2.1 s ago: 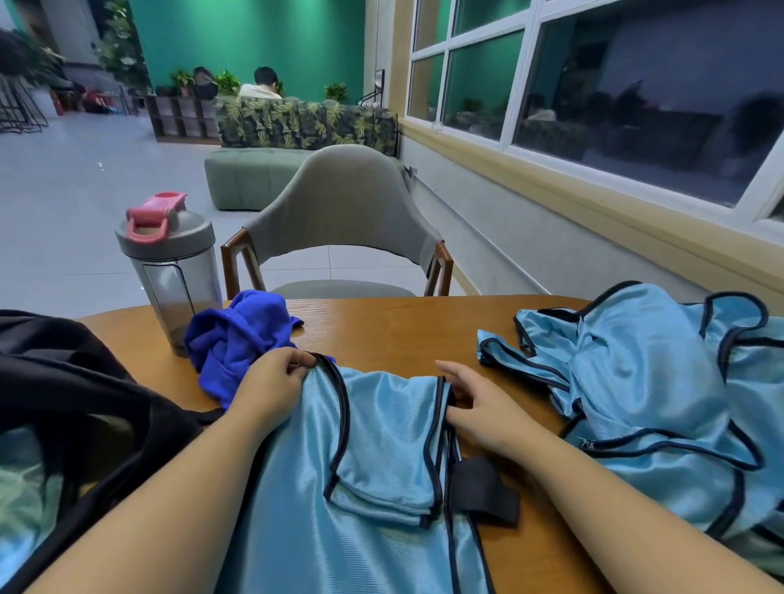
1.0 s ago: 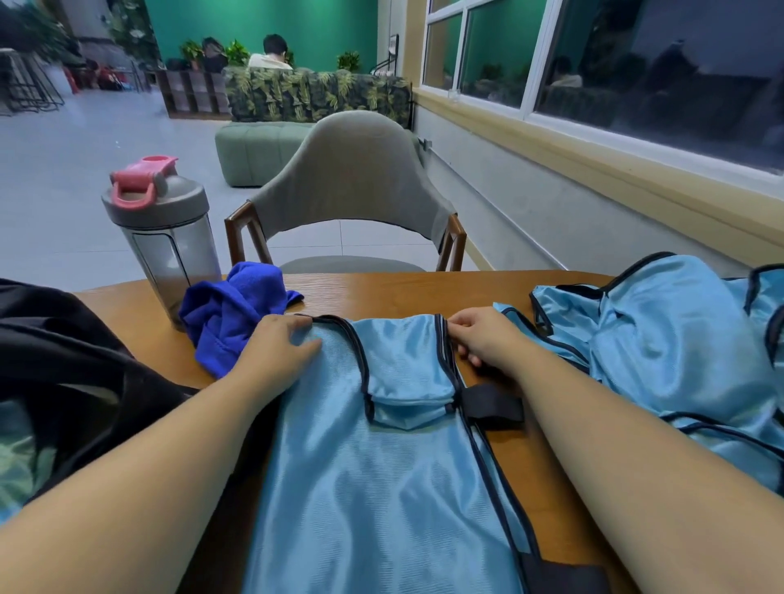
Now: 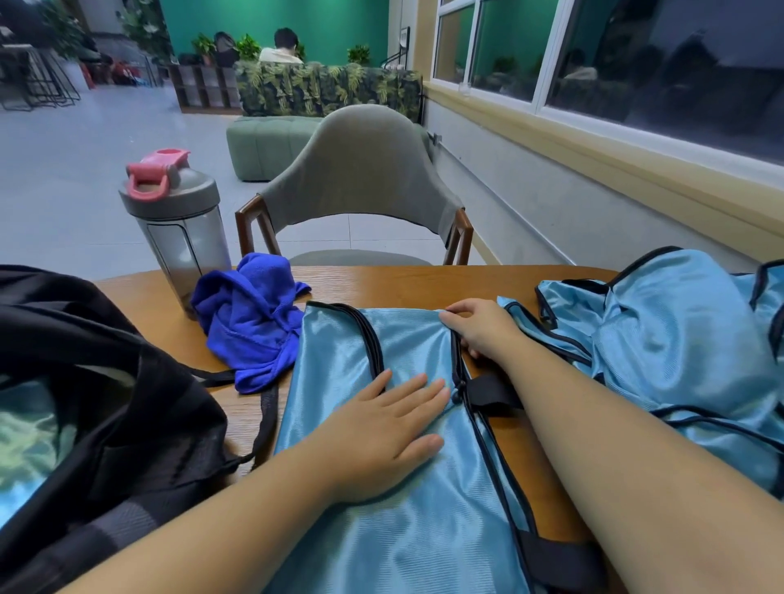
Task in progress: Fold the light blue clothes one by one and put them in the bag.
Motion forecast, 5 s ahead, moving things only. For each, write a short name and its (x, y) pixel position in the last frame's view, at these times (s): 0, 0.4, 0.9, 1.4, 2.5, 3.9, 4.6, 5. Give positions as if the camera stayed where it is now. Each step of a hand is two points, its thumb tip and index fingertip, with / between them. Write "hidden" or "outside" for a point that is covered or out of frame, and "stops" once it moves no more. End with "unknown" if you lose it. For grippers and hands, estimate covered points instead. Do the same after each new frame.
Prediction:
light blue vest with black trim: (404, 465) (414, 462) (400, 456) (408, 483) outside hidden outside hidden
left hand: (447, 436)/(456, 381) (443, 467)/(467, 412) (442, 462)/(466, 411) (437, 454)/(453, 412) outside/(373, 583) unknown
right hand: (438, 308)/(442, 309) (435, 319)/(440, 302) (395, 319)/(405, 311) (390, 311)/(400, 298) (497, 574)/(485, 555) unknown

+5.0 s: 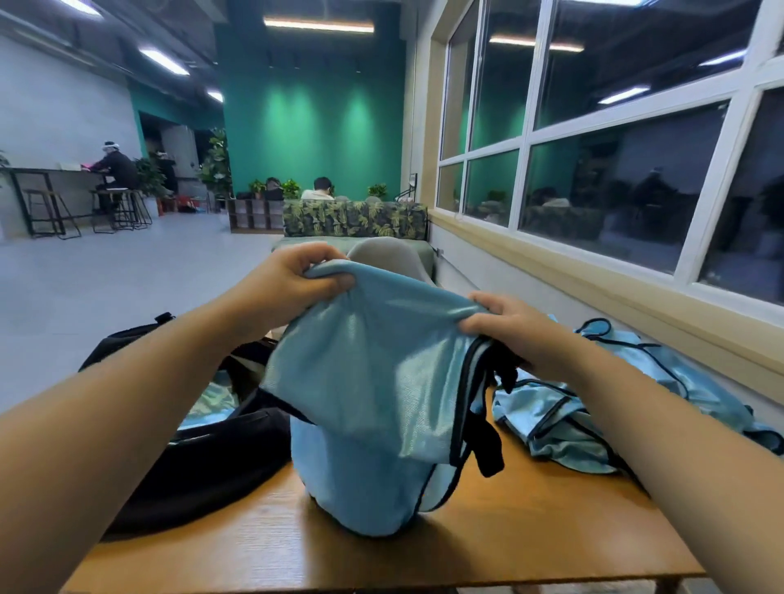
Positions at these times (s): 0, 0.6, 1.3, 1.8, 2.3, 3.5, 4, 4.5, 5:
light blue vest with black trim: (374, 392) (380, 475) (383, 491) (377, 500) (399, 499) (402, 495) (399, 495) (387, 467) (375, 458)
left hand: (354, 280)/(355, 279) (337, 379)/(348, 364) (319, 485)/(329, 470) (334, 492)/(339, 495) (365, 478)/(370, 469) (380, 432)/(371, 416) (374, 410)/(378, 418) (371, 395)/(370, 380) (323, 403)/(324, 384)
right hand: (456, 330)/(450, 330) (432, 396)/(443, 385) (435, 483)/(442, 454) (453, 535)/(429, 492) (481, 465)/(432, 453) (406, 438)/(428, 441) (403, 431)/(410, 425) (397, 403)/(385, 414) (394, 367)/(377, 383)

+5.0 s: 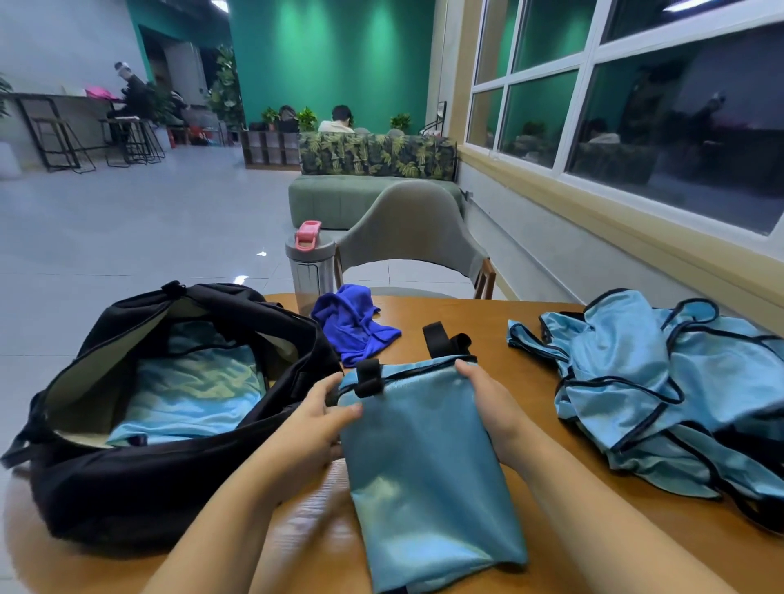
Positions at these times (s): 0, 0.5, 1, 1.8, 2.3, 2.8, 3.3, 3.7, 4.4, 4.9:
light blue vest with black trim: (429, 472) (375, 442) (279, 394) (237, 442) (210, 425) (209, 423) (213, 436) (218, 414) (188, 387) (188, 387)
left hand: (365, 403)/(364, 375) (331, 373)/(305, 348) (201, 342)/(206, 327) (181, 389)/(181, 397) (168, 379)/(154, 341) (157, 376)/(157, 361) (207, 377)/(200, 361) (202, 382)/(205, 359) (275, 355)/(281, 343) (359, 414)/(368, 399)
right hand: (451, 361)/(428, 378) (406, 345)/(395, 342) (309, 297)/(319, 293) (258, 357)/(228, 348) (219, 361)/(215, 319) (204, 383)/(214, 336) (208, 369)/(230, 336) (204, 408)/(223, 367) (279, 369)/(262, 359) (421, 414)/(403, 373)

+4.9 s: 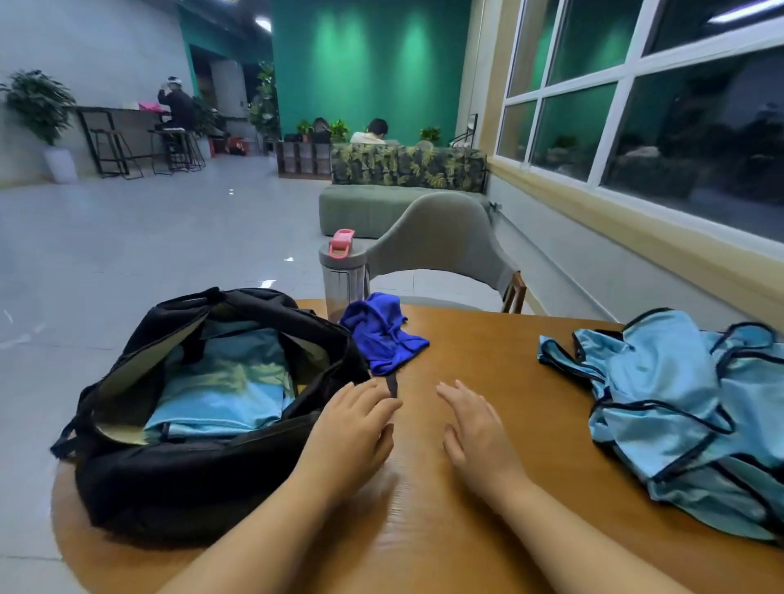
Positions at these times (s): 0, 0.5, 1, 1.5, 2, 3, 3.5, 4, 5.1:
light blue vest with black trim: (662, 392) (662, 392) (668, 394) (618, 407) (537, 417) (465, 415) (460, 418) (485, 378) (482, 438)
left hand: (390, 425)/(399, 411) (462, 450)/(460, 426) (469, 447)/(470, 413) (475, 482)/(485, 418) (422, 431)/(443, 425) (372, 307)/(393, 307) (354, 300)/(375, 293) (326, 290)/(329, 273) (475, 348)/(463, 366)
right hand: (452, 430)/(435, 387) (604, 452)/(628, 411) (643, 441)/(663, 428) (501, 459)/(492, 442) (533, 443)/(533, 403) (526, 415)/(502, 418) (515, 453)/(523, 448) (584, 344)/(573, 324) (519, 361)/(505, 357)

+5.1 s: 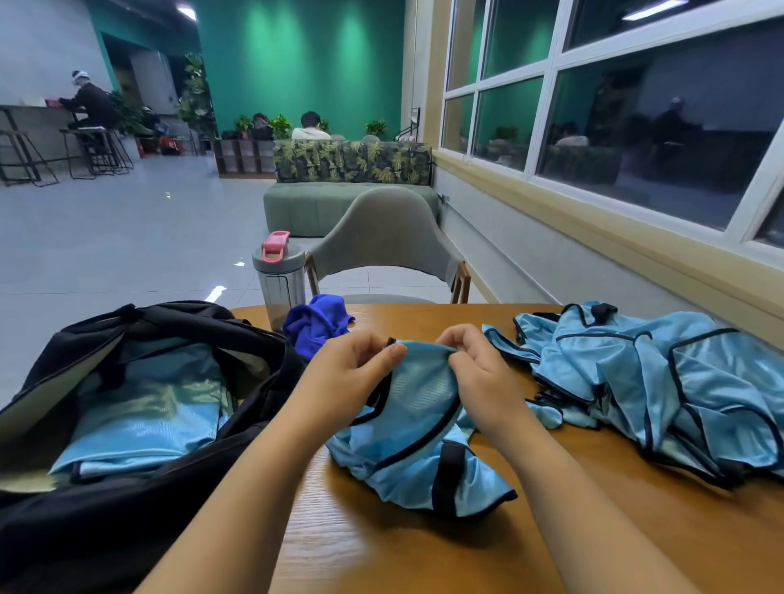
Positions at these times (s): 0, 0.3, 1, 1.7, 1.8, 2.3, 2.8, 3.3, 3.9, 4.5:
light blue vest with black trim: (414, 435) (413, 434) (424, 422) (425, 432) (425, 433) (439, 428) (432, 430) (422, 421) (422, 388) (428, 391)
left hand: (404, 345)/(395, 363) (398, 334)/(378, 367) (483, 303)/(465, 286) (427, 336)/(412, 336) (425, 326)/(428, 322) (378, 358)/(344, 346) (397, 314)/(391, 306) (349, 315)/(326, 310) (378, 251)/(385, 238) (375, 239)/(362, 243)
right hand: (449, 353)/(434, 351) (423, 358)/(431, 360) (494, 278)/(492, 294) (436, 340)/(453, 332) (415, 371)/(430, 359) (505, 345)/(518, 344) (389, 324)/(401, 314) (394, 320)/(399, 318) (394, 242)/(385, 240) (414, 249)/(404, 263)

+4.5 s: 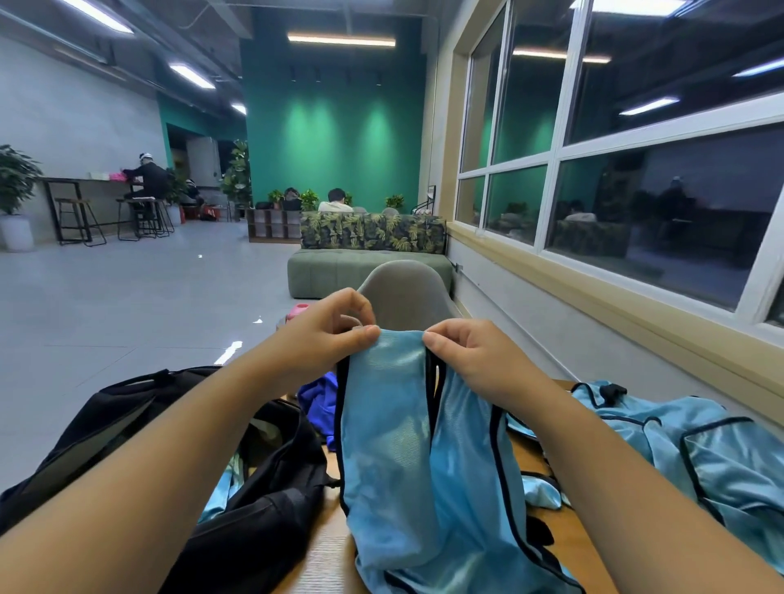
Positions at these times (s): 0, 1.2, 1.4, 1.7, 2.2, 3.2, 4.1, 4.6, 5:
light blue vest with black trim: (431, 472) (444, 518) (441, 521) (443, 523) (438, 524) (448, 504) (482, 396) (461, 377) (423, 304)
left hand: (387, 327)/(376, 330) (439, 397)/(423, 402) (431, 400)/(410, 408) (422, 401)/(412, 412) (425, 391)/(400, 412) (428, 379)/(424, 383) (452, 334)/(466, 307) (423, 367)/(409, 348) (406, 220)/(385, 220)
right hand: (422, 335)/(413, 347) (444, 418)/(425, 363) (447, 415)/(442, 374) (441, 387)/(432, 382) (417, 404)/(417, 393) (449, 375)/(449, 393) (467, 184)/(460, 183) (484, 170)/(477, 173) (554, 108)/(538, 128)

